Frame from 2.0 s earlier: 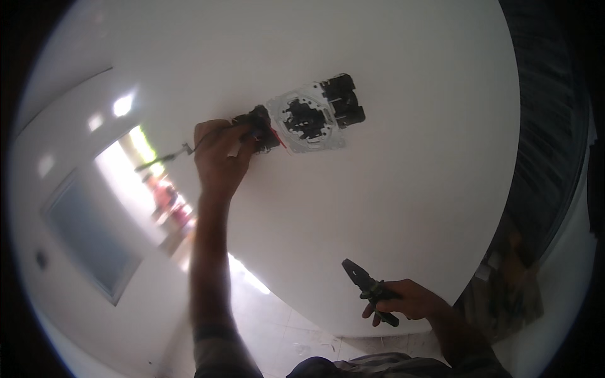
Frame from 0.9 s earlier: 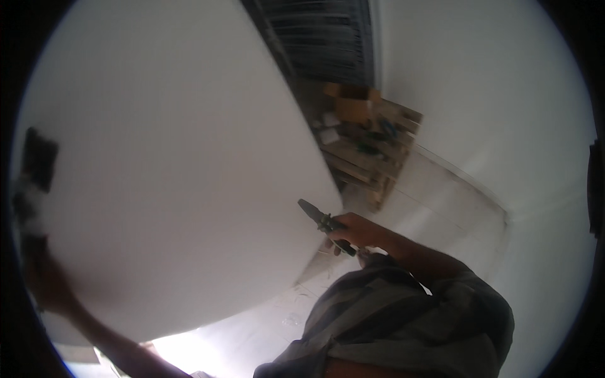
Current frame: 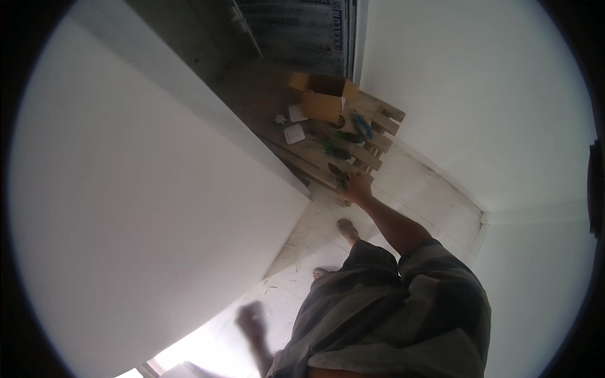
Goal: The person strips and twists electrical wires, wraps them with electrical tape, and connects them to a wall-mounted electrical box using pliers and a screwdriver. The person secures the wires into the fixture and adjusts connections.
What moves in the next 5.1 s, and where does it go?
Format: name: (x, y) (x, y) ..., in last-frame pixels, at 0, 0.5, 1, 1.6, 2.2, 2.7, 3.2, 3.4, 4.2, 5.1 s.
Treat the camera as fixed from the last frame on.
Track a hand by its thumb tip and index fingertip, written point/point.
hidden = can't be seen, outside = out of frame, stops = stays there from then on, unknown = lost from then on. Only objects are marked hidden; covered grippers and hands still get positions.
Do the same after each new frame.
green-handled pliers: (340, 177) (325, 170) hidden hidden (333, 177) hidden hidden hidden hidden hidden
roll of black electrical tape: (338, 122) (338, 122) hidden hidden (346, 126) (327, 210) (295, 322) (292, 334) (254, 308) (248, 306)
left hand: (255, 303)/(257, 309) (309, 324)/(309, 324) (318, 310)/(316, 310) (324, 317)/(324, 318) (321, 322)/(318, 324) (309, 294)/(309, 293) (302, 314)/(295, 307) (301, 325)/(298, 319) unknown
right hand: (339, 188)/(348, 171) (328, 181)/(329, 164) (349, 132)/(352, 118) (360, 131)/(363, 123) (344, 137)/(347, 128) (363, 169)/(361, 158) (306, 309)/(303, 301) (304, 323)/(301, 315) (268, 301)/(267, 290) (260, 300)/(263, 291)

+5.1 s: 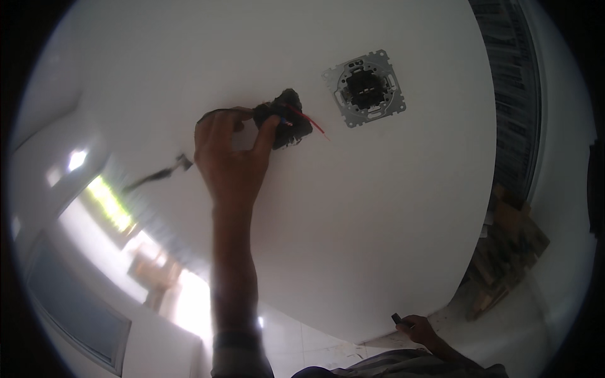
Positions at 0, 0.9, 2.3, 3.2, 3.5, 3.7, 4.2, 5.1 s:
roll of black electrical tape: (396, 318) (399, 315) (380, 275) (378, 272) (386, 251) (371, 239) (365, 232) (308, 145)
long black wire: (219, 110) (217, 114) (217, 114) (217, 114) (217, 114) (217, 114) (216, 102) (213, 75)
left hand: (270, 121)/(248, 116) (264, 124)/(247, 127) (337, 230)/(336, 218) (285, 127)/(274, 125) (316, 192)/(299, 169) (366, 265)/(356, 216) (342, 246)/(345, 237) (241, 91)/(238, 84)
right hand: (396, 327)/(400, 323) (398, 323)/(403, 320) (382, 290)/(387, 281) (380, 286)/(382, 278) (385, 270)/(389, 259) (370, 263)/(376, 244) (361, 260)/(368, 240) (307, 175)/(314, 154)

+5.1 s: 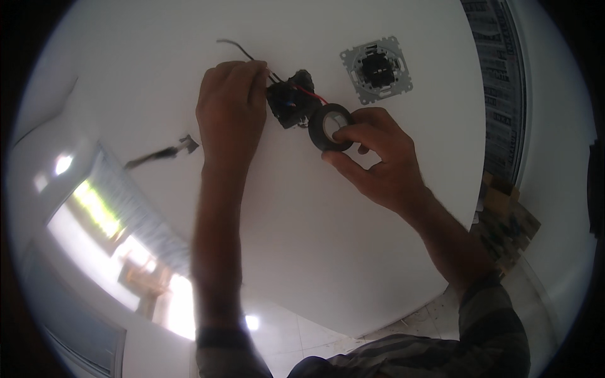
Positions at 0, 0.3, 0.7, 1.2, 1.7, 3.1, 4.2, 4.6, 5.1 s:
roll of black electrical tape: (332, 128) (342, 127) (352, 130) (303, 106) (329, 89) (326, 90) (331, 87) (327, 93) (324, 89)
long black wire: (243, 51) (252, 68) stops
left hand: (263, 73)/(260, 65) (288, 111)/(283, 104) (289, 104)/(284, 102) (278, 114)/(276, 99) (285, 101)/(287, 84) (288, 99)/(287, 94) (287, 108)/(292, 87) (281, 104)/(288, 83) (286, 105)/(288, 92)
right hand: (330, 157)/(339, 136) (338, 156)/(349, 136) (348, 160)/(360, 141) (303, 137)/(311, 124) (321, 115)/(330, 98) (326, 115)/(326, 92) (327, 114)/(334, 92) (329, 118)/(329, 99) (326, 118)/(327, 98)

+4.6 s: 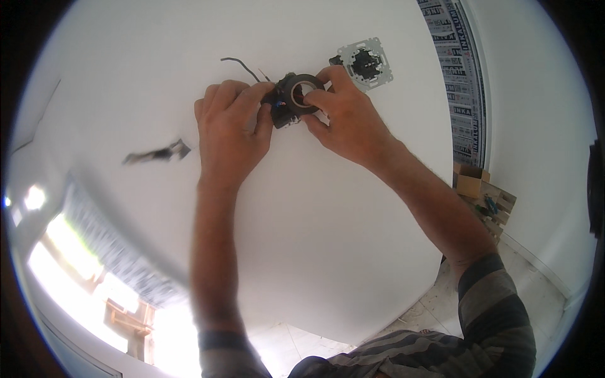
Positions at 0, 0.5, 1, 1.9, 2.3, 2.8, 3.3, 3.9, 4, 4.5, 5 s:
roll of black electrical tape: (304, 94) (301, 91) (304, 100) (292, 84) (312, 93) (304, 72) (291, 105) (291, 96) (292, 74) (288, 94) (300, 114)
left hand: (263, 107)/(269, 86) (267, 109)/(269, 96) (268, 115)/(269, 104) (277, 110)/(277, 101) (279, 104)/(276, 97) stops
right hand: (307, 118)/(306, 100) (305, 118)/(305, 99) (306, 124)/(309, 108) (311, 87)/(297, 86) (311, 118)/(309, 106) (308, 96)/(307, 81) (280, 93)/(283, 99) (289, 87)/(293, 95) (296, 94)/(301, 94) (289, 93)/(292, 94) (287, 107)/(289, 97)

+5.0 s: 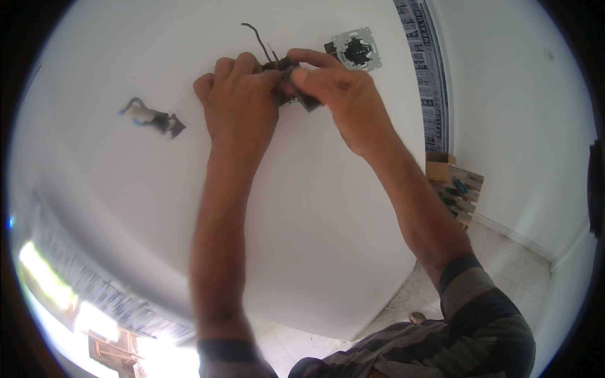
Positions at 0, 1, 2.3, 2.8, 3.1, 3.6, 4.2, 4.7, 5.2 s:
roll of black electrical tape: (305, 92) (313, 91) (291, 100) (294, 56) (300, 66) (292, 92) (300, 66) (292, 100) (268, 78)
left hand: (273, 84)/(271, 79) (276, 80)/(273, 77) (267, 81)/(266, 81) (269, 83)/(268, 81) (269, 83)/(266, 79) (262, 80)/(264, 80) (285, 87)/(279, 76) (284, 70)/(273, 71) (250, 65)/(245, 69)
right hand: (295, 82)/(291, 76) (303, 114)/(310, 105) (288, 110)/(302, 115) (306, 82)/(295, 66) (309, 92)/(301, 75) (291, 94)/(289, 86) (303, 91)/(302, 78) (281, 120)/(283, 111) (270, 92)/(275, 83)

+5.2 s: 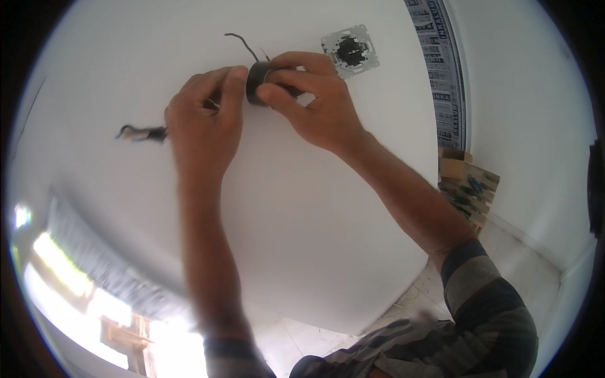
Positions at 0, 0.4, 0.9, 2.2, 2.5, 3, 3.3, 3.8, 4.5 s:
roll of black electrical tape: (262, 83) (281, 65) (297, 69) (283, 68) (288, 61) (303, 92) (285, 84) (303, 100) (302, 95)
left hand: (242, 73)/(239, 75) (272, 62)/(265, 51) (281, 91)/(279, 81) (267, 76)/(270, 47) (261, 82)/(266, 67) (269, 88)/(271, 80) (268, 91)/(270, 85) (270, 88)/(270, 83) (272, 86)/(271, 82)
right hand: (264, 97)/(270, 87) (300, 88)/(285, 67) (303, 92)/(307, 82) (300, 92)/(288, 76) (302, 88)/(297, 72) (296, 103)/(303, 99) (291, 79)/(281, 71) (296, 112)/(298, 101) (292, 107)/(301, 105)

